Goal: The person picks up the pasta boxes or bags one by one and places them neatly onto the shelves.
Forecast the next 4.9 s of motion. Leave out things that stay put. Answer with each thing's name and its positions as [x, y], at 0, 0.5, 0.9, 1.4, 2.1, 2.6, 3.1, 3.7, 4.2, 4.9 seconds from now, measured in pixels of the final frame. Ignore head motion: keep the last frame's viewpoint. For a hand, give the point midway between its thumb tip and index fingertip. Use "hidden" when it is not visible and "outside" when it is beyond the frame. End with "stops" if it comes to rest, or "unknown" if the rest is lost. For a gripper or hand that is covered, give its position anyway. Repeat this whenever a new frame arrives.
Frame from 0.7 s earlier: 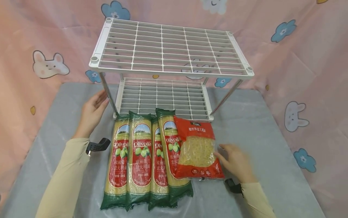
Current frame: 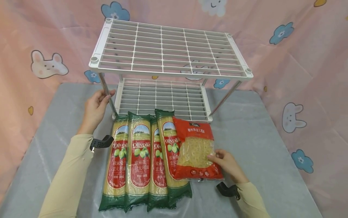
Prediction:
red bag of fusilli pasta: [197, 150] [197, 150] [198, 150] [198, 149] [201, 150] [203, 151] [204, 152] [207, 149] [210, 147] [210, 141]
right hand: [213, 154] [208, 152] [208, 152] [210, 150] [213, 149] [215, 148] [217, 148] [219, 144] [224, 142] [226, 135]

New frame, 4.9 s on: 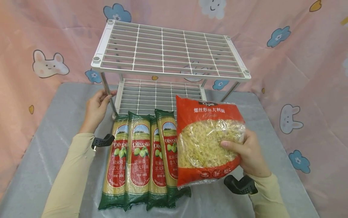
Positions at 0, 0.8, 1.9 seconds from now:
red bag of fusilli pasta: [209, 140] [204, 125] [185, 78]
right hand: [224, 134] [221, 117] [202, 67]

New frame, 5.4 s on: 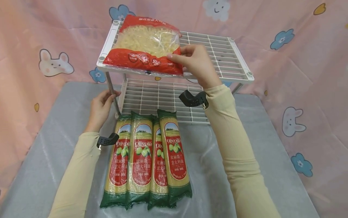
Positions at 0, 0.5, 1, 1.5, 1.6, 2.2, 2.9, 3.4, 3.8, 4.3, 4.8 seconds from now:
right hand: [175, 58] [180, 61] [191, 71] [193, 96] [194, 101] [194, 122] [191, 141] [187, 148] [186, 149] [185, 151] [185, 152]

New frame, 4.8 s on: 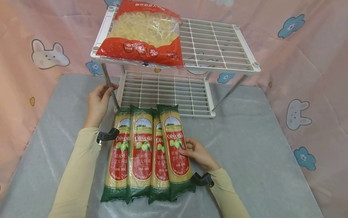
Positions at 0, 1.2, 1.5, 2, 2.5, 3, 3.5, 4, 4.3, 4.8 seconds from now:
green Olivoilà spaghetti pack: [177, 149] [177, 150] [177, 151] [178, 151] [178, 151] [182, 150] [187, 151] [196, 151] [202, 150] [209, 143]
right hand: [186, 147] [184, 149] [185, 150] [185, 150] [185, 151] [190, 150] [194, 151] [202, 151] [208, 150] [216, 144]

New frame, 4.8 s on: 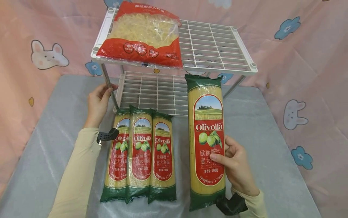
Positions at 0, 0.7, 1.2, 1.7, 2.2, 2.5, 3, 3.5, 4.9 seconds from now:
green Olivoilà spaghetti pack: [208, 142] [210, 110] [207, 88] [204, 62] [203, 38] [202, 31] [200, 30] [199, 40] [200, 42]
right hand: [215, 143] [218, 115] [215, 93] [212, 67] [209, 44] [208, 38] [205, 36] [206, 46] [220, 51]

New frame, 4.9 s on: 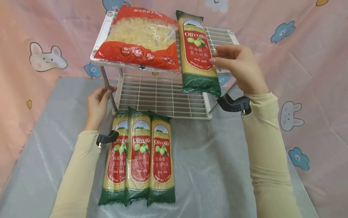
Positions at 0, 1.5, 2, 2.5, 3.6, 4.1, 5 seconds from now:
right hand: [217, 55] [220, 105] [209, 118] [197, 136] [180, 151] [179, 153] [176, 158]

